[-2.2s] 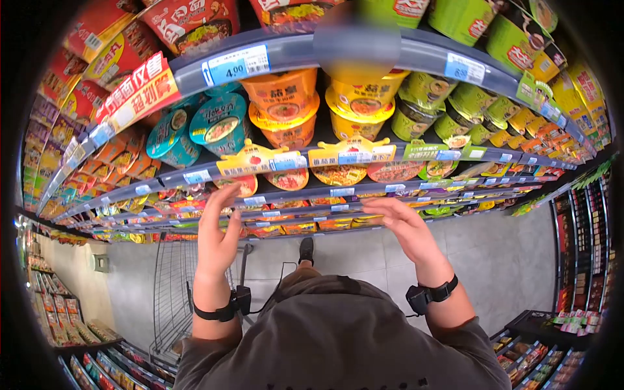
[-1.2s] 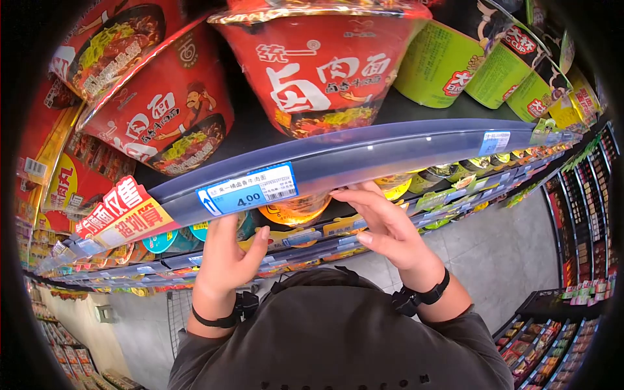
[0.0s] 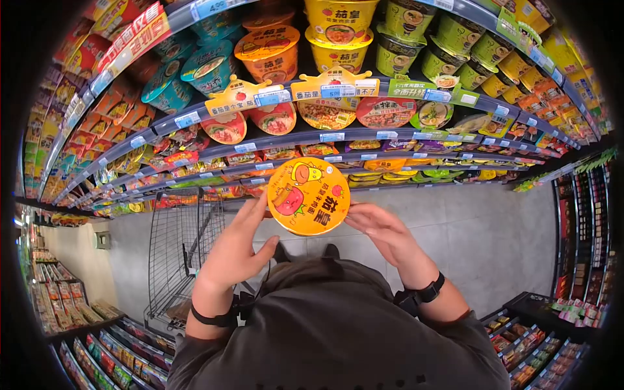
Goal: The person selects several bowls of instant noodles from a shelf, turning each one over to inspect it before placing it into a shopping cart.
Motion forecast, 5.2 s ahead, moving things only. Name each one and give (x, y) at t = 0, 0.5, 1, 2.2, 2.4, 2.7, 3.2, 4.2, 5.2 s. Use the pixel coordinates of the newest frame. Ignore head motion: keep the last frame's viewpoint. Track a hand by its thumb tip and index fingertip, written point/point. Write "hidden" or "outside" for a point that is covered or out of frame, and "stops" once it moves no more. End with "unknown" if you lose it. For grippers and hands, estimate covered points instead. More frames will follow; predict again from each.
orange tomato beef noodle bowl: (308, 196) (187, 266) (152, 330) (187, 303) (193, 293) (195, 287) (190, 285) stops
left hand: (273, 240)/(268, 190) (186, 303)/(165, 271) (164, 352)/(146, 337) (185, 314)/(187, 310) (190, 303)/(194, 302) (194, 296)/(197, 297) (190, 299)/(190, 296) (177, 338)/(174, 332) (192, 278)/(191, 267)
right hand: (369, 232)/(349, 208) (227, 272)/(219, 249) (159, 327)/(159, 315) (178, 290)/(184, 290) (186, 282)/(191, 281) (185, 276)/(191, 275) (181, 270)/(185, 271) (188, 277)/(190, 277) (301, 264)/(298, 261)

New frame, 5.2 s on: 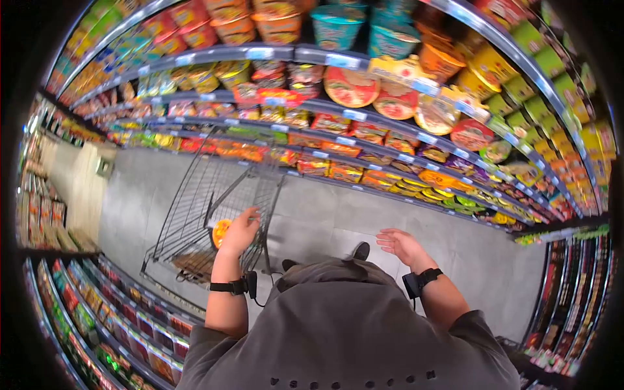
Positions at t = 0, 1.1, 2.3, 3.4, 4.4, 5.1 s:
yellow tomato egg noodle bowl: (493, 66) (493, 66) (492, 72) (467, 173) (240, 231) (188, 259)
left hand: (258, 222)/(258, 209) (433, 153)/(438, 140) (472, 69)/(475, 54) (453, 186)/(456, 158) (234, 270)/(212, 240) (186, 292)/(171, 273)
right hand: (388, 234)/(381, 231) (486, 207)/(479, 200) (509, 97)/(511, 80) (493, 211)/(486, 183) (291, 249)/(271, 217) (210, 260)/(204, 242)

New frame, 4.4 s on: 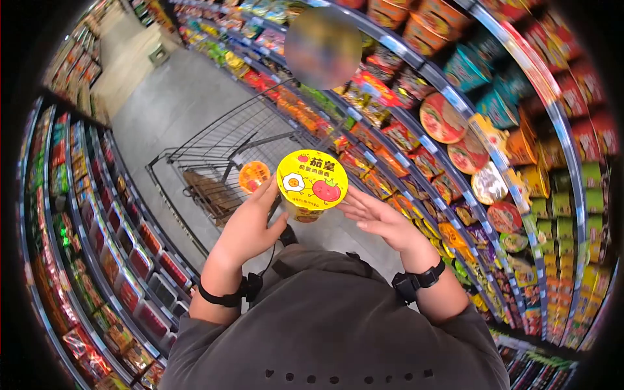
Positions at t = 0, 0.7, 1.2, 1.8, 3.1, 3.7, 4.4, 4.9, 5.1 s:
yellow tomato egg noodle bowl: (312, 182) (229, 179) (227, 158) (271, 143) (286, 166) stops
left hand: (285, 216)/(280, 174) (205, 210)/(199, 182) (209, 182)/(202, 165) (251, 144)/(254, 149) (270, 155)/(268, 161) (199, 172)/(198, 169) (209, 186)/(210, 178) (254, 174)/(257, 165) (302, 175)/(305, 166)
right hand: (360, 226)/(346, 187) (259, 192)/(254, 171) (252, 153)/(247, 146) (284, 128)/(283, 134) (295, 161)/(297, 167) (295, 137)/(292, 143) (348, 184)/(342, 184) (389, 213)/(382, 211) (414, 235)/(407, 231)

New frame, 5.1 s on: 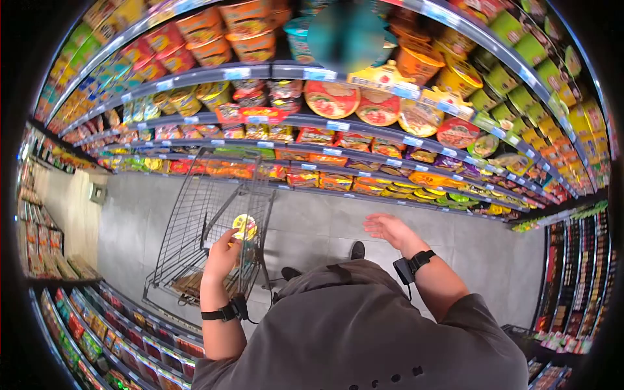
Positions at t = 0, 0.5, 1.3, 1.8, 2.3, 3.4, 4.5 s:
yellow tomato egg noodle bowl: (458, 79) (458, 79) (458, 79) (459, 79) (465, 77) (438, 184) (229, 282)
left hand: (239, 243)/(238, 233) (366, 192)/(364, 180) (444, 111)/(450, 98) (453, 91)/(458, 81) (461, 94)/(470, 85) (425, 199)/(426, 165) (219, 298)/(212, 288)
right hand: (374, 219)/(366, 218) (457, 224)/(449, 220) (486, 158)/(482, 151) (483, 105)/(482, 100) (489, 113)/(489, 109) (470, 213)/(465, 215) (263, 278)/(249, 278)

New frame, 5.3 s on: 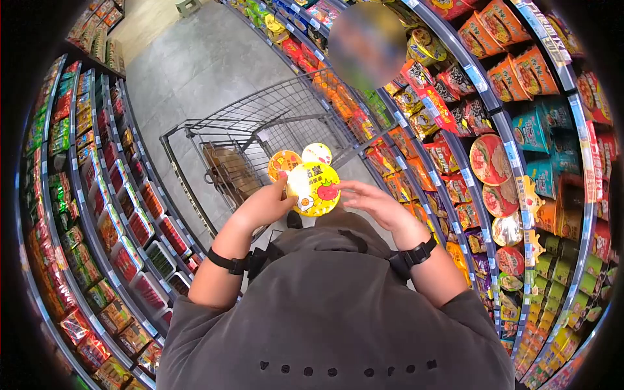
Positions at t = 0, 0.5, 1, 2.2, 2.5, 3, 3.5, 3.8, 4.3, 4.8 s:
yellow tomato egg noodle bowl: (313, 189) (325, 138) (325, 150) (318, 151) stops
left hand: (295, 199)/(286, 180) (309, 145)/(303, 145) (312, 148)/(307, 156) (314, 151)/(295, 145) (309, 158)/(298, 150) (304, 143)/(298, 142) (239, 163)/(234, 155) (214, 196)/(211, 185) (229, 199)/(230, 185) (281, 185)/(285, 171)
right hand: (350, 202)/(336, 186) (352, 130)/(341, 128) (338, 139)/(334, 141) (324, 143)/(322, 148) (325, 143)/(322, 147) (330, 138)/(326, 143) (335, 139)/(330, 142) (336, 148)/(329, 150) (381, 201)/(374, 199) (409, 242)/(404, 236)

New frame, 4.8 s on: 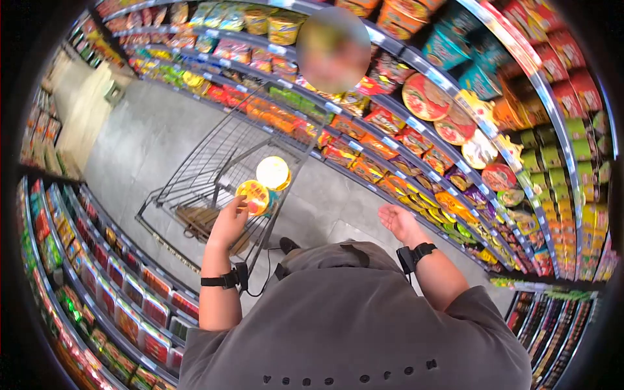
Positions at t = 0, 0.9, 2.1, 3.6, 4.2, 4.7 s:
orange tomato beef noodle bowl: (507, 114) (507, 114) (507, 114) (511, 183) (494, 217) (459, 202)
left hand: (246, 210)/(246, 197) (429, 195)/(430, 182) (501, 123)/(505, 113) (499, 190)/(513, 173) (489, 227)/(506, 208) (446, 226)/(458, 191)
right hand: (390, 208)/(382, 205) (464, 254)/(460, 250) (527, 174)/(523, 161) (528, 226)/(523, 200) (508, 251)/(495, 228) (492, 232)/(476, 207)

